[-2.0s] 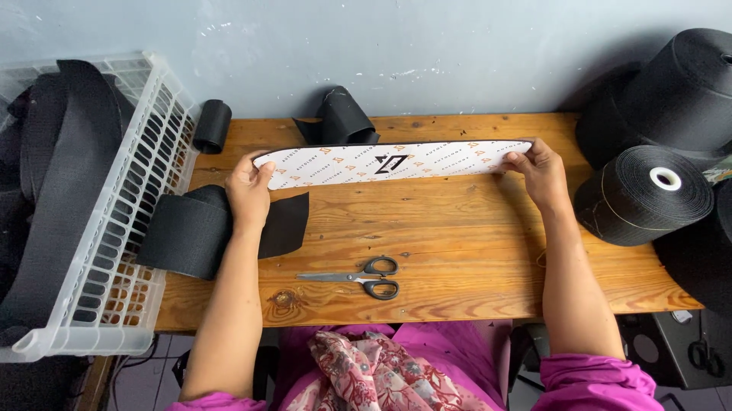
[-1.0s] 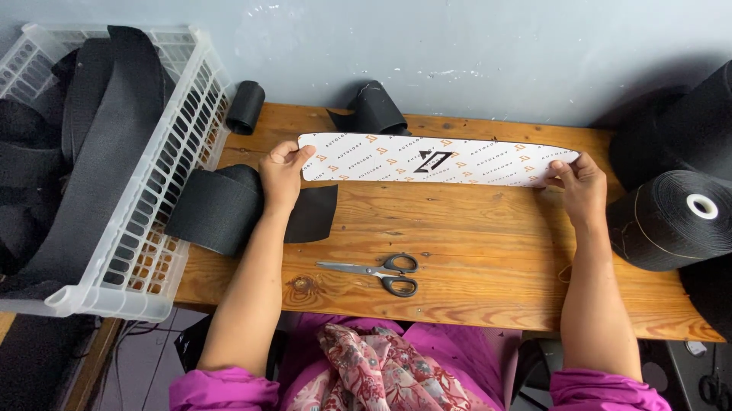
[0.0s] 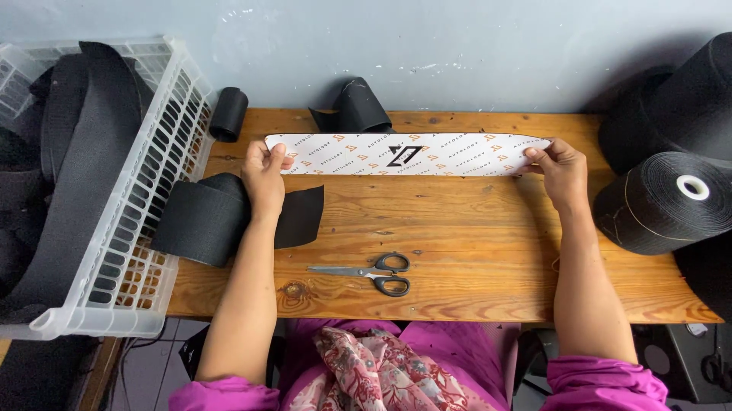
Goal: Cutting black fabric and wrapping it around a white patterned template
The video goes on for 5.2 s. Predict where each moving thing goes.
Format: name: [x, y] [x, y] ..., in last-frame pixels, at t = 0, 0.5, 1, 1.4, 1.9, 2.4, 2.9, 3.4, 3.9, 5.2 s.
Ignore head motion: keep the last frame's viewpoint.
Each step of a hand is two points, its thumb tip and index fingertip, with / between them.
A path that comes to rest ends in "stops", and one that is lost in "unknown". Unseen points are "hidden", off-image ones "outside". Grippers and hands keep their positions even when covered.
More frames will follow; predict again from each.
white patterned template with black fabric backing: [406, 155] [408, 154] [408, 155] [416, 155] [424, 159] [435, 164] [432, 165] [437, 172] [446, 158] [412, 165]
left hand: [281, 144]/[279, 152] [284, 146]/[281, 150] [283, 147]/[280, 151] [288, 147]/[281, 155] [293, 149]/[293, 151] [293, 144]/[297, 142] [291, 143]/[298, 149] [306, 148]/[312, 154] [308, 121]/[315, 126] [286, 139]/[287, 144]
right hand: [529, 148]/[531, 146] [533, 147]/[536, 150] [533, 147]/[539, 150] [541, 146]/[551, 151] [549, 150]/[564, 159] [561, 155]/[576, 163] [556, 159]/[570, 166] [557, 165]/[564, 169] [568, 156]/[572, 157] [534, 160]/[534, 162]

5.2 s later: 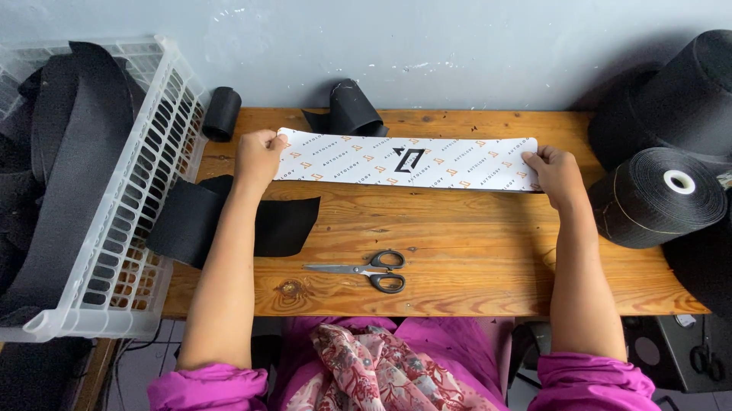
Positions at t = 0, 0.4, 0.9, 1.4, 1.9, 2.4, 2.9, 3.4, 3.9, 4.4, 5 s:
white patterned template with black fabric backing: [407, 161] [410, 156] [408, 161] [408, 162] [411, 164] [425, 188] [443, 205] [445, 202] [443, 200] stops
black-handled scissors: [361, 269] [361, 269] [361, 269] [361, 269] [361, 269] [361, 269] [361, 269] [364, 265] [377, 269] [437, 111] [393, 105]
left hand: [281, 136]/[282, 141] [277, 129]/[280, 132] [281, 133]/[281, 137] [280, 135]/[281, 138] [285, 135]/[285, 138] [303, 147]/[304, 148] [327, 154]/[330, 158] [336, 154]/[336, 151] [334, 153]/[334, 151] [353, 145]/[354, 141] [363, 133]/[363, 129]
right hand: [527, 155]/[527, 157] [529, 150]/[529, 152] [531, 155]/[533, 156] [527, 156]/[528, 159] [527, 161]/[528, 161] [541, 195]/[545, 199] [549, 209]/[572, 186] [373, 263]/[381, 247] [400, 275]/[399, 260] [405, 153]/[423, 124] [373, 132]/[393, 111]

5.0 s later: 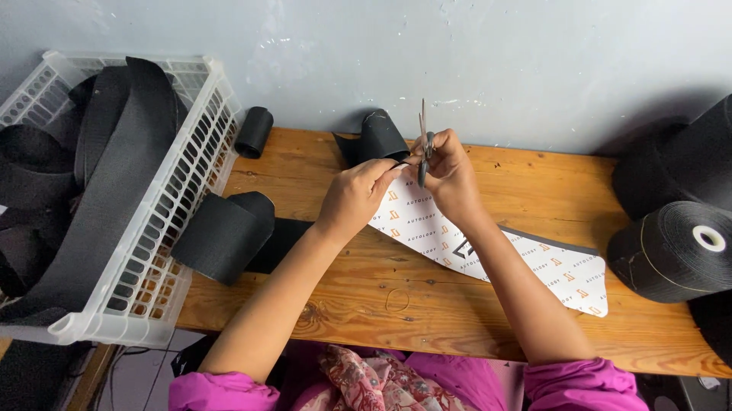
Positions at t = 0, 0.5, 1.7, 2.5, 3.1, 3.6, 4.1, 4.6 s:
white patterned template with black fabric backing: [467, 247] [474, 232] [468, 228] [468, 225] [468, 230] [471, 231] [468, 225] [468, 223]
black-handled scissors: [424, 144] [417, 144] [418, 182] [400, 163] [402, 156] [435, 183] [428, 180] [424, 184]
left hand: [396, 171]/[397, 167] [384, 161]/[385, 159] [382, 170]/[386, 167] [399, 160]/[399, 156] [390, 166]/[390, 161] stops
right hand: [404, 169]/[425, 151] [417, 178]/[432, 162] [436, 205]/[440, 171] [400, 173]/[416, 153] [397, 171]/[411, 154] [450, 205]/[459, 180] [447, 206]/[452, 177] [445, 210]/[447, 181]

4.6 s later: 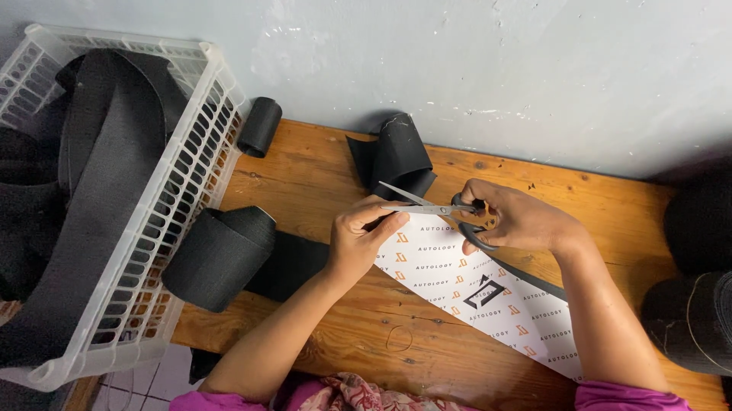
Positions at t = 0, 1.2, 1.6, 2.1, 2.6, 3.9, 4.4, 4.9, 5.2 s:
white patterned template with black fabric backing: [485, 293] [485, 300] [485, 302] [486, 306] [486, 306] [485, 296] [486, 284] [470, 302] [465, 304]
black-handled scissors: [441, 210] [451, 217] [454, 218] [452, 217] [453, 220] [422, 182] [476, 128] [506, 131] [515, 140]
left hand: [405, 214]/[408, 206] [410, 221]/[414, 214] [409, 225]/[414, 215] [411, 225]/[418, 216] [409, 225]/[416, 214] [411, 213]/[412, 203] [401, 213]/[397, 214] stops
right hand: [461, 255]/[468, 216] [478, 250]/[490, 217] [495, 244]/[499, 216] [496, 246]/[494, 216] [496, 248]/[495, 216] [409, 206]/[427, 204] [446, 165]/[460, 165] [467, 162]/[477, 165] [468, 167]/[482, 172]

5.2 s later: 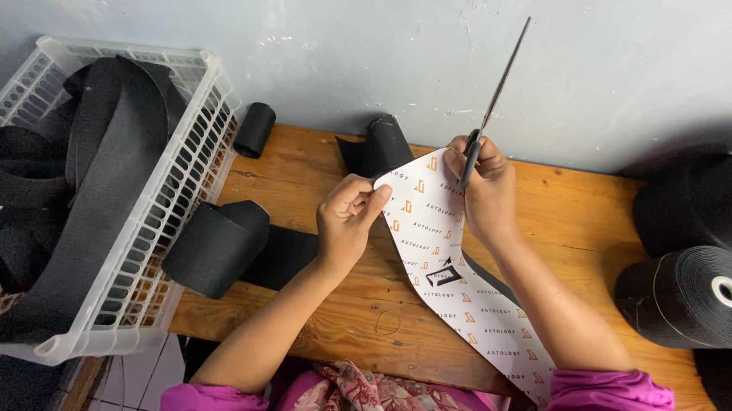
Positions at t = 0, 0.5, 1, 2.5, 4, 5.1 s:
white patterned template with black fabric backing: [444, 275] [433, 279] [427, 280] [447, 167] [370, 180] [378, 190]
black-handled scissors: [482, 127] [461, 131] [439, 130] [716, 46] [524, 208] [527, 228]
left hand: [385, 190]/[378, 199] [378, 191]/[375, 196] [365, 195]/[362, 196] [376, 245]/[368, 231] [449, 260]/[451, 265] [492, 235]/[497, 211]
right hand: [442, 152]/[455, 157] [427, 152]/[440, 157] [408, 155]/[419, 161] [678, 38]/[701, 26] [489, 220]/[497, 226] [497, 238]/[505, 244]

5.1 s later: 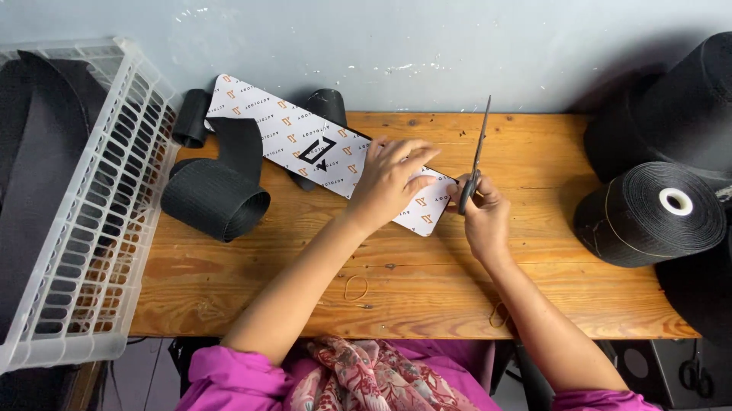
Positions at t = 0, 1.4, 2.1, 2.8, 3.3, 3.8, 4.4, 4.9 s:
white patterned template with black fabric backing: [320, 152] [314, 166] [314, 166] [316, 167] [320, 167] [322, 168] [323, 172] [322, 177]
black-handled scissors: [475, 169] [483, 184] [476, 193] [472, 173] [488, 171] stops
left hand: [437, 178]/[439, 153] [442, 179]/[442, 177] [442, 180]/[443, 178] [448, 186]/[445, 180] [410, 175]/[406, 152] [420, 177]/[416, 167] [378, 223]/[424, 164] [438, 195]/[426, 172]
right hand: [448, 184]/[457, 189] [465, 205]/[472, 208] [456, 219]/[468, 214] [446, 192]/[457, 199] [455, 189]/[467, 196] stops

